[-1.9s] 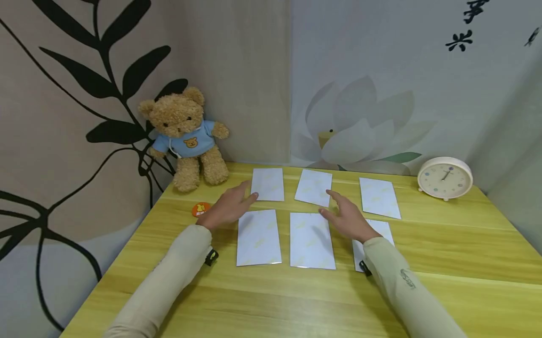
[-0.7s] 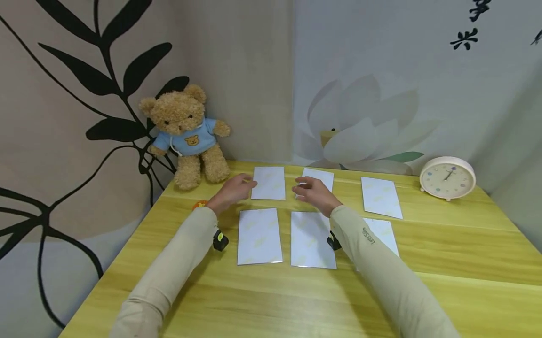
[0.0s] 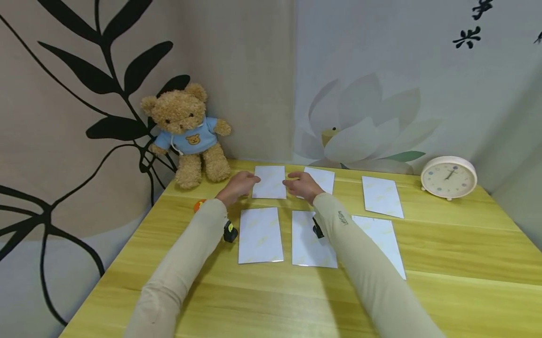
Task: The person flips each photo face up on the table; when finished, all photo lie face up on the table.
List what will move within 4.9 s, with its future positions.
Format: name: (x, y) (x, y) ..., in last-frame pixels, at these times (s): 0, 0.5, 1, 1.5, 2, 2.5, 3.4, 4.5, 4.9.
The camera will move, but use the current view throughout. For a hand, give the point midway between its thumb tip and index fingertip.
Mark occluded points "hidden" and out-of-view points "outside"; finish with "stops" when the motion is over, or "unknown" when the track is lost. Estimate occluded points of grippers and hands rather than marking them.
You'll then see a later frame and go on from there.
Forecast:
left hand: (253, 177) (255, 178) (251, 176) (258, 171) (266, 170) (271, 165) (265, 175) (253, 168) unknown
right hand: (281, 179) (279, 181) (275, 179) (267, 171) (267, 169) (274, 162) (286, 173) (283, 176) (282, 175)

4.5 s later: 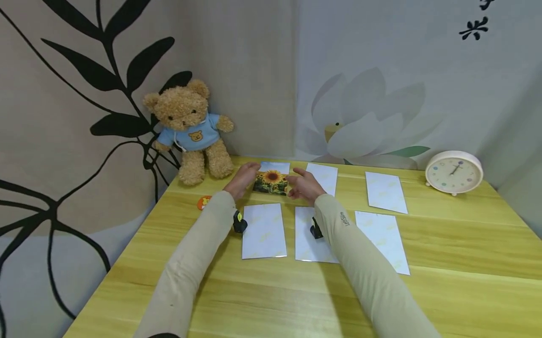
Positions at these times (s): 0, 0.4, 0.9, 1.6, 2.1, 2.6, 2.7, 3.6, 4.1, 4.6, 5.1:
potted succulents photo: (324, 178) (324, 178) (324, 178) (320, 181) (321, 181) (319, 173) (319, 172) (318, 173) (316, 165) (318, 165) (322, 160)
right hand: (285, 173) (285, 172) (294, 169) (331, 178) (326, 183) (316, 174) (315, 172) (314, 168) (320, 163) (328, 160) (337, 160)

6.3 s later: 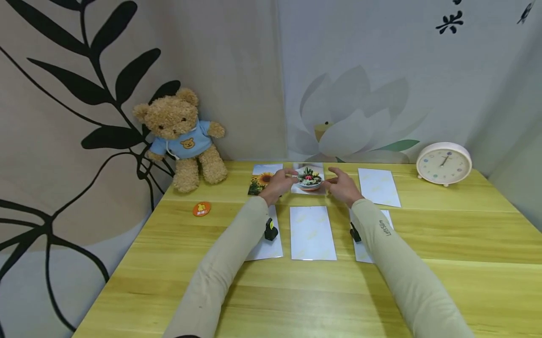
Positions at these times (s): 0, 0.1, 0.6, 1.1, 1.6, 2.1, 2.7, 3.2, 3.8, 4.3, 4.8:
green leaves photo: (379, 187) (379, 187) (379, 187) (379, 187) (379, 187) (377, 187) (365, 186) (361, 182) (361, 177) (360, 175) (358, 164)
left hand: (294, 176) (294, 177) (296, 179) (300, 178) (323, 180) (340, 180) (349, 182) (344, 178) (353, 177) (355, 174) (362, 164)
right hand: (321, 174) (320, 174) (319, 176) (321, 175) (337, 177) (381, 183) (370, 186) (358, 178) (355, 179) (352, 172) (363, 161)

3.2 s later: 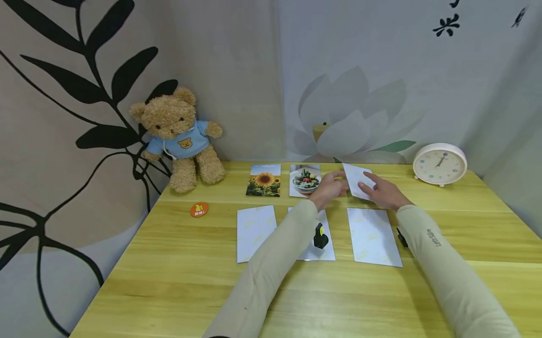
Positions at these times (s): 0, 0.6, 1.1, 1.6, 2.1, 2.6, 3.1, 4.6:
green leaves photo: (359, 182) (359, 177) (358, 176) (357, 165) (354, 163) (358, 174) (356, 182) (353, 183)
left hand: (342, 178) (351, 178) (353, 174) (360, 164) (351, 173) (340, 177) (346, 183) (297, 180)
right hand: (356, 178) (353, 179) (350, 173) (361, 162) (365, 162) (374, 168) (374, 178) (353, 177)

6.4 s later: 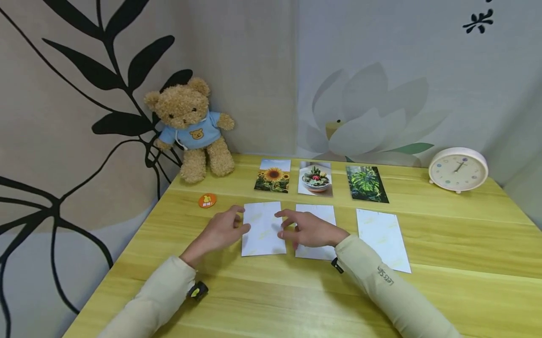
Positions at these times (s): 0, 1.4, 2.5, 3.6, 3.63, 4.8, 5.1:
yellow ginkgo leaf photo: (263, 228) (272, 217) (269, 219) (274, 207) (275, 207) (266, 220) (267, 220)
left hand: (243, 217) (253, 198) (265, 192) (250, 194) (249, 194) (256, 208) (255, 209)
right hand: (271, 225) (262, 210) (269, 200) (286, 199) (286, 200) (277, 213) (277, 214)

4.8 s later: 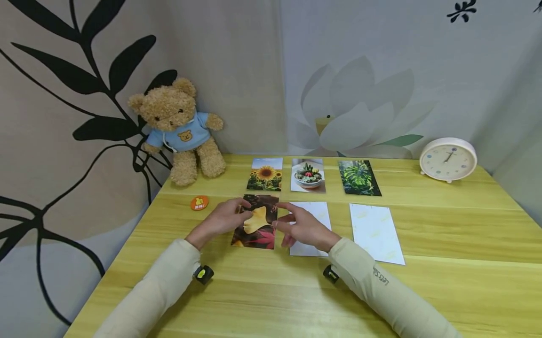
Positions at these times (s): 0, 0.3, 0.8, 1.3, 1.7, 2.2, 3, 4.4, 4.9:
croissant and coffee photo: (312, 225) (312, 225) (312, 225) (312, 225) (312, 225) (310, 226) (316, 217) (308, 210) (310, 220)
left hand: (248, 209) (248, 210) (270, 210) (295, 225) (294, 219) (289, 206) (302, 203) (293, 203) (294, 209)
right hand: (269, 213) (269, 213) (288, 215) (319, 217) (317, 220) (303, 214) (302, 208) (325, 202) (324, 213)

